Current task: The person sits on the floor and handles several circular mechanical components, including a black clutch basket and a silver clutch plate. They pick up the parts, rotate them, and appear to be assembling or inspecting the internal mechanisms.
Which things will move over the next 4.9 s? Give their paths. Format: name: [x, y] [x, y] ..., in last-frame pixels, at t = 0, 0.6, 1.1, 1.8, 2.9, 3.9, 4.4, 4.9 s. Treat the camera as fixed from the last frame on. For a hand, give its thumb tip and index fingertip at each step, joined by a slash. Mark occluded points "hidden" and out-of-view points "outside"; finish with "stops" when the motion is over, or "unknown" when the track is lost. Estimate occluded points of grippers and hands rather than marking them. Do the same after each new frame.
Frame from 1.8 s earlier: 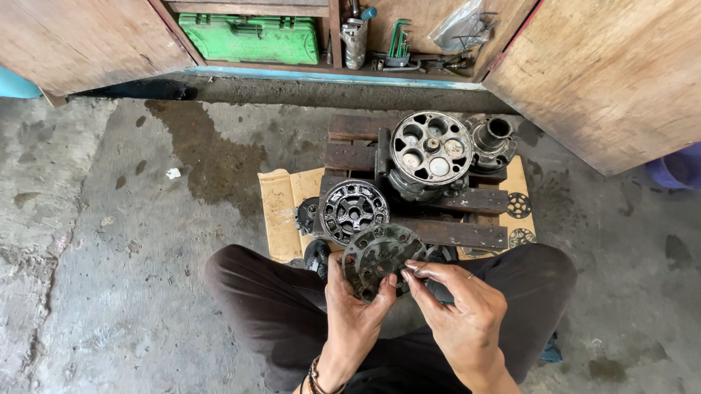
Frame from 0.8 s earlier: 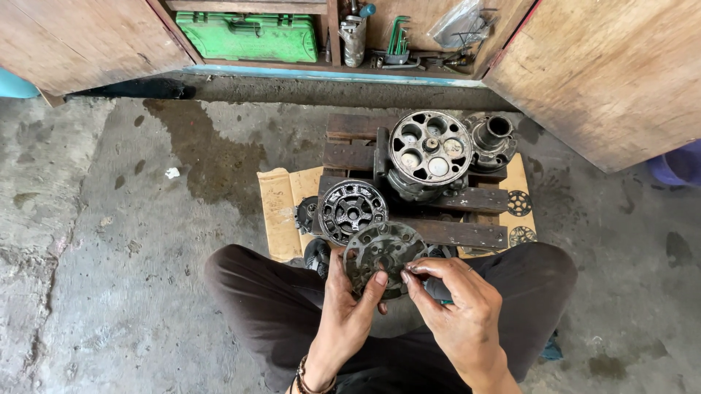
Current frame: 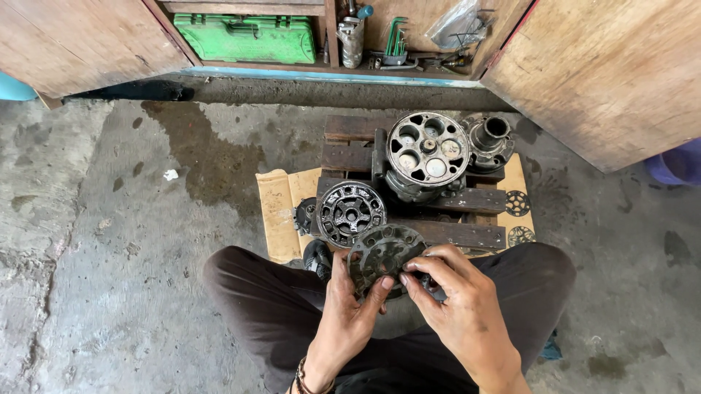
round gray metal valve plate: [387, 260] [392, 268] [393, 267] [391, 272] [396, 272] [382, 279] [376, 266] [362, 236]
left hand: [389, 282]/[376, 254] [395, 290]/[381, 257] [390, 289]/[382, 253] [388, 292]/[379, 263] [392, 295]/[379, 261] [371, 284]/[370, 270] [359, 276]/[360, 258] [334, 254]/[339, 235]
right hand: [406, 281]/[410, 267] [415, 288]/[399, 272] [415, 287]/[403, 274] [411, 287]/[408, 270] [404, 268]/[419, 245] [400, 277]/[400, 240] [395, 269]/[395, 246] [388, 238]/[388, 229]

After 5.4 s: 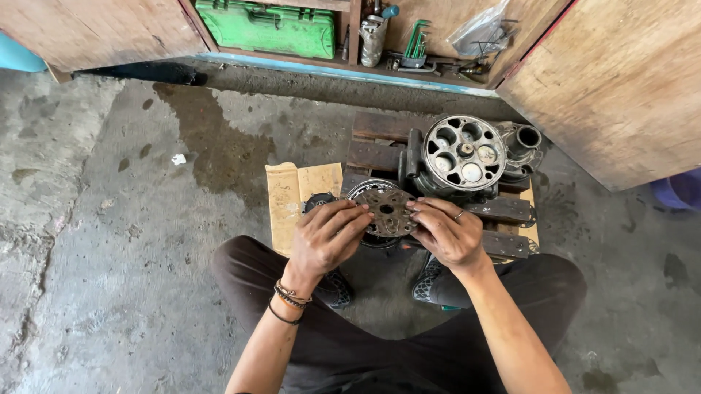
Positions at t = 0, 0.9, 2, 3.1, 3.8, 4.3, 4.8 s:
round gray metal valve plate: [386, 210] [388, 234] [388, 245] [399, 243] [403, 245] [385, 235] [399, 239]
left hand: [362, 219]/[373, 215] [367, 249]/[376, 243] [373, 261]/[383, 260] [377, 268]/[398, 270] [363, 276]/[350, 245] [332, 267]/[325, 242] [344, 255]/[336, 226]
right hand: [407, 217]/[414, 217] [407, 255]/[395, 248] [400, 263]/[397, 245] [407, 263]/[411, 242] [414, 259]/[421, 227] [396, 248]/[407, 214] [410, 253]/[423, 217]

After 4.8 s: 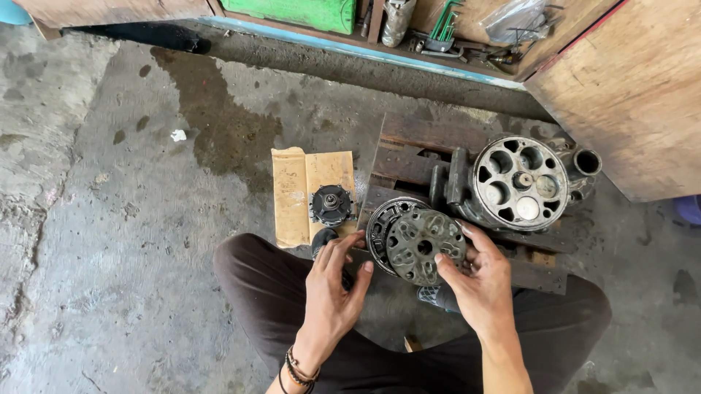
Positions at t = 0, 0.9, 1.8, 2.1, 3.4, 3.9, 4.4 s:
round gray metal valve plate: [425, 247] [437, 257] [443, 261] [466, 278] [472, 313] [476, 328] [475, 326]
thin black perforated gasket: [389, 227] [389, 227] [389, 227] [389, 227] [405, 221] [409, 226] [409, 234]
left hand: [369, 266]/[361, 234] [368, 221]/[373, 208] [371, 223]/[374, 207] [358, 220]/[367, 195] [397, 269]/[383, 210] [397, 272]/[383, 223] [399, 278]/[379, 233]
right hand: [437, 264]/[453, 225] [450, 270]/[462, 239] [456, 273]/[468, 240] [479, 288]/[488, 249] [489, 321]/[487, 282] [511, 323]/[495, 301] [493, 343]/[487, 328]

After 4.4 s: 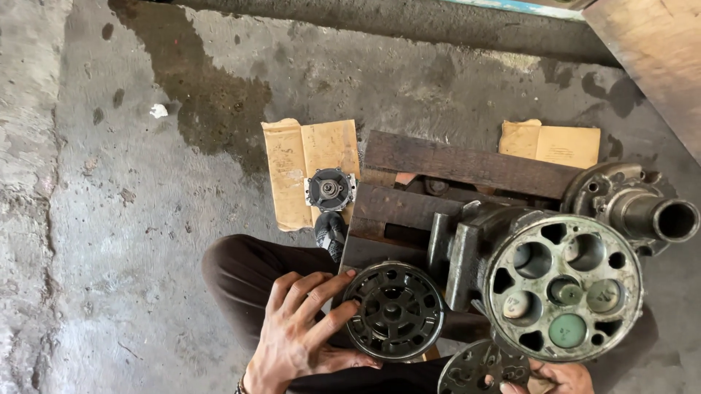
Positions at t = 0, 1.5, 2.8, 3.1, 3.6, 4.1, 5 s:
round gray metal valve plate: [484, 372] [479, 371] [470, 361] [469, 356] [465, 353] [464, 353] [463, 346]
thin black perforated gasket: [393, 311] [389, 331] [382, 340] [381, 333] [381, 338] [380, 345] outside
left hand: [382, 363]/[356, 303] [375, 382]/[349, 319] [377, 393]/[379, 319] [382, 385]/[377, 310] [398, 381]/[369, 318] [402, 384]/[373, 325] outside/[367, 352]
right hand: outside/[498, 379] [499, 386]/[503, 333] [490, 375]/[497, 323] [488, 372]/[494, 320] [484, 368]/[490, 316] [484, 367]/[488, 316] [482, 360]/[489, 310]

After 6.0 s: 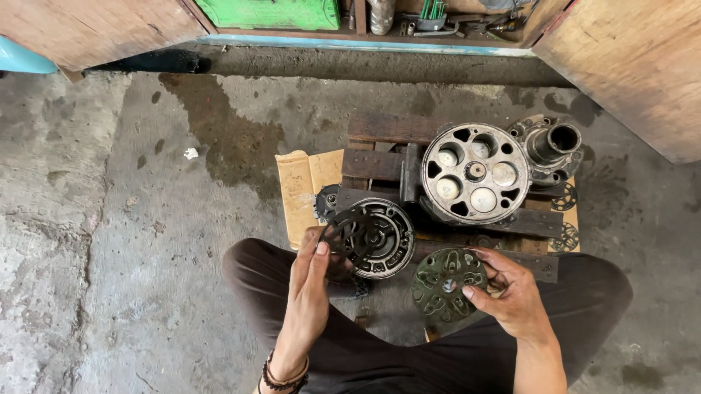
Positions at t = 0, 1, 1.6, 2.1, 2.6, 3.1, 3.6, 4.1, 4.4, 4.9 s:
thin black perforated gasket: [348, 243] [365, 249] [366, 241] [373, 236] [372, 237] [372, 237] [372, 236] [372, 238] [338, 229] [360, 235]
left hand: [325, 245]/[341, 227] [340, 232]/[340, 222] [336, 247]/[328, 221] [347, 242]/[341, 221] [343, 243]/[335, 220] [344, 244]/[335, 225] [343, 243]/[337, 224] [343, 242]/[338, 226] [306, 235]/[297, 219] [327, 234]/[323, 218]

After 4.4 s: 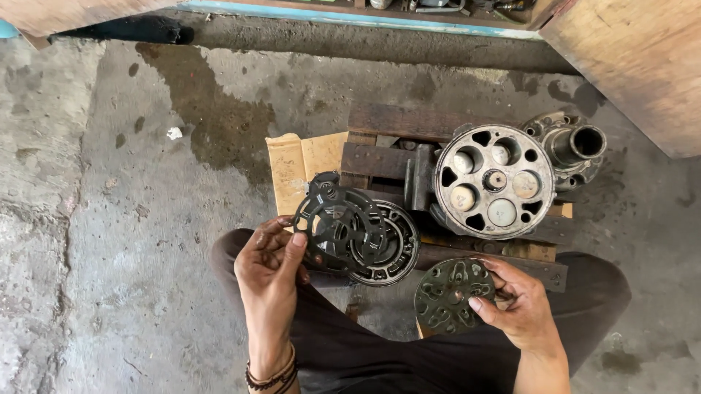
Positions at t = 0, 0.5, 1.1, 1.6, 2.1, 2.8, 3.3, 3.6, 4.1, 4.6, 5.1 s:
round gray metal valve plate: [455, 295] [455, 298] [453, 296] [454, 294] [424, 335] [397, 310] [398, 294] [400, 292] [391, 293] [393, 312] [396, 318]
thin black perforated gasket: [341, 231] [364, 239] [367, 243] [366, 244] [381, 281] [379, 280] [386, 260] [392, 252] [383, 253] [379, 242] [385, 239]
left hand: [306, 239]/[295, 220] [329, 238]/[325, 219] [334, 234]/[334, 215] [341, 221]/[347, 208] [386, 250]/[391, 244] [378, 231]/[373, 235] [345, 264]/[348, 254] [324, 246]/[328, 239] [350, 271]/[350, 261] [339, 246]/[340, 236] [350, 223]/[349, 215]
right hand: [473, 306]/[473, 263] [472, 308]/[471, 263] [472, 306]/[470, 260] [471, 303]/[470, 260] [449, 334]/[422, 279] [415, 317]/[412, 309] [412, 304]/[409, 286] [415, 304]/[413, 284] [405, 308]/[401, 286] [405, 323]/[401, 298] [411, 329]/[404, 300]

